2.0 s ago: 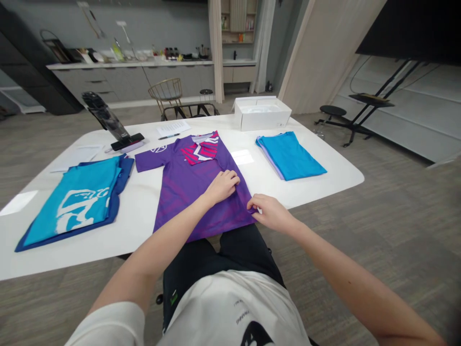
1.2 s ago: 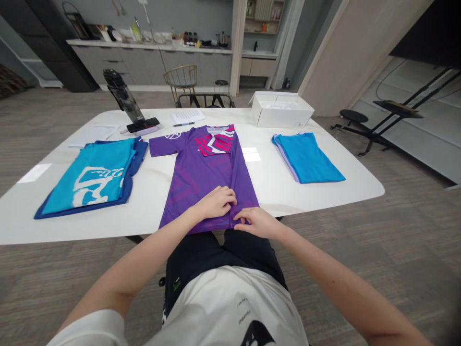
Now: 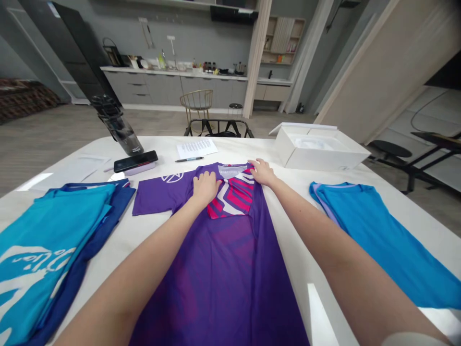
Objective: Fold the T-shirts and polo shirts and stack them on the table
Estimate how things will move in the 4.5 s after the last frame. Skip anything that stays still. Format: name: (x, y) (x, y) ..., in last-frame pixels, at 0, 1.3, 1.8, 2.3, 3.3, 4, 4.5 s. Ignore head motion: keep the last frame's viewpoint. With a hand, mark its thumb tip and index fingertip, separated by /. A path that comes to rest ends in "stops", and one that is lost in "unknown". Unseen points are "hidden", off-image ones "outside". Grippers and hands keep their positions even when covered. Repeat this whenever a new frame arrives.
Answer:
purple T-shirt: (225, 236) (220, 231) (219, 236) (210, 234) (226, 237) (224, 239) (234, 235)
left hand: (220, 181)/(215, 180) (204, 172)/(204, 172) (162, 180)/(167, 180) (155, 184)/(153, 184) (213, 179)/(221, 173) (209, 170)/(209, 169) (215, 166)/(215, 164)
right hand: (251, 170)/(248, 162) (252, 163)/(252, 165) (203, 174)/(203, 173) (185, 172)/(186, 171) (229, 184)/(239, 191) (236, 176)/(234, 177) (248, 170)/(248, 172)

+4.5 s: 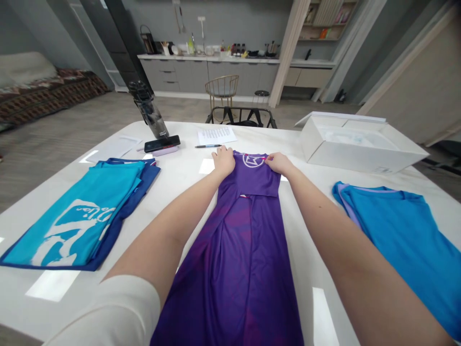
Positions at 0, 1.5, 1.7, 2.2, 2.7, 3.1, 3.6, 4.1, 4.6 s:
purple T-shirt: (243, 223) (241, 267) (239, 273) (245, 273) (245, 291) (245, 287) (246, 279) (247, 270) (250, 276)
left hand: (232, 155)/(232, 153) (200, 254)/(203, 243) (192, 264)/(193, 257) (188, 323)/(189, 315) outside outside outside outside (208, 320)/(211, 312)
right hand: (266, 162)/(266, 164) (221, 233)/(217, 228) (223, 234)/(219, 228) (233, 263)/(230, 254) (234, 341)/(229, 331) outside outside outside outside/(304, 341)

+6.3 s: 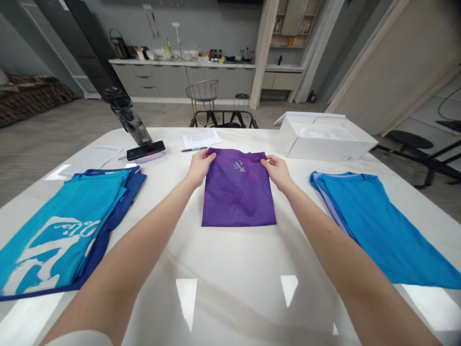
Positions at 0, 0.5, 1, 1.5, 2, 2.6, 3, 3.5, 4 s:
purple T-shirt: (238, 188) (236, 179) (237, 184) (237, 185) (236, 185) (238, 183) (237, 185) stops
left hand: (219, 158)/(218, 157) (215, 148)/(215, 146) (222, 153)/(225, 147) (236, 164)/(231, 157) (234, 174)/(236, 173) (240, 189)/(237, 178) (237, 204)/(237, 190) (236, 220)/(235, 202) (233, 221)/(235, 207)
right hand: (260, 163)/(260, 164) (255, 151)/(254, 151) (250, 154)/(253, 148) (237, 163)/(239, 157) (241, 175)/(238, 167) (244, 187)/(242, 177) (263, 190)/(261, 186) (259, 216)/(265, 209) (265, 211)/(269, 219)

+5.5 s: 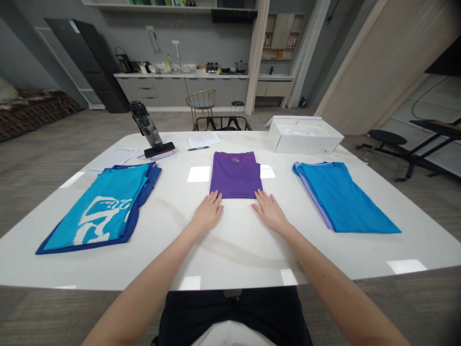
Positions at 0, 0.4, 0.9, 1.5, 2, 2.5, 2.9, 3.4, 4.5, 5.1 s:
purple T-shirt: (236, 175) (236, 178) (240, 201) (240, 202) (241, 201) (277, 201) (432, 226) (378, 234) (339, 196) (338, 195)
left hand: (221, 205)/(221, 195) (215, 200)/(219, 201) (220, 233)/(223, 235) (220, 174)/(213, 168) (222, 170)/(220, 169) (262, 160)/(264, 158) (399, 178)/(400, 173) (336, 184)/(337, 187) (336, 195)/(324, 182) (320, 224)/(324, 212)
right hand: (254, 204)/(254, 193) (257, 200)/(255, 199) (263, 222)/(262, 226) (252, 175)/(258, 170) (254, 173)/(256, 172) (321, 176)/(317, 174) outside (407, 198)/(397, 189) (338, 183)/(338, 175) (344, 213)/(348, 202)

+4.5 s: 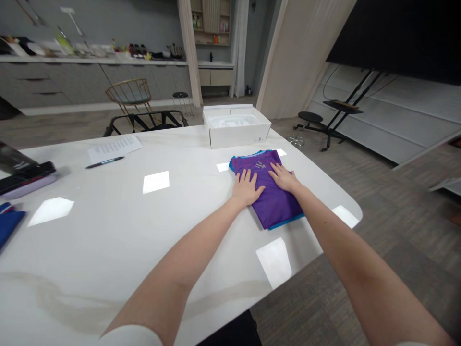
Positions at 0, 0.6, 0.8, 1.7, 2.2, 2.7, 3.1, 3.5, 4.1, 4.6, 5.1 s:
turquoise T-shirt with white print: outside outside outside outside outside (93, 221) (115, 217) (143, 210) (160, 212) (154, 223) (152, 236)
left hand: (265, 187)/(256, 174) (252, 226)/(255, 210) (215, 224)/(222, 216) outside outside (161, 208)/(170, 207) (135, 218)/(123, 209) (153, 223)/(155, 206) (169, 231)/(175, 213) (98, 231)/(99, 238) (138, 218)/(138, 210)
right hand: (268, 172)/(269, 163) (273, 204)/(277, 191) (238, 211)/(235, 202) outside outside (167, 210)/(170, 211) (166, 214)/(168, 210) (164, 244)/(170, 237) (177, 210)/(183, 209) (187, 214)/(190, 216) (164, 226)/(165, 226)

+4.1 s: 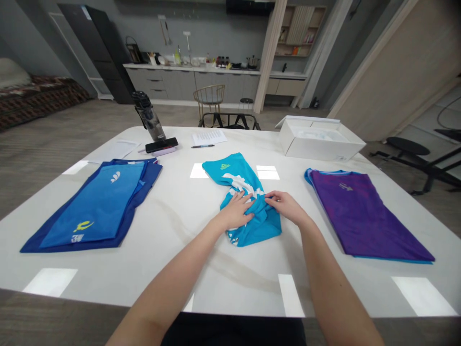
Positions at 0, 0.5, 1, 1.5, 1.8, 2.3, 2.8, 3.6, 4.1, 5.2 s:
turquoise T-shirt with white print: (243, 198) (238, 205) (233, 214) (236, 213) (241, 206) (238, 205) (236, 204) (225, 203) (224, 201) (236, 192)
left hand: (253, 216)/(256, 203) (210, 196)/(207, 201) (229, 196)/(229, 190) (240, 178)/(240, 177) (229, 159)/(233, 161) (214, 173)/(216, 163) (193, 153)/(196, 154) (199, 175)/(200, 169) (208, 171)/(206, 169) (208, 178)/(199, 174)
right hand: (264, 202)/(263, 202) (266, 208)/(267, 211) (251, 211)/(248, 211) (242, 192)/(243, 186) (238, 183)/(241, 181) (236, 177)/(236, 176) (235, 182)/(238, 171) (207, 166)/(213, 165) (205, 165)/(211, 163) (276, 160)/(276, 156)

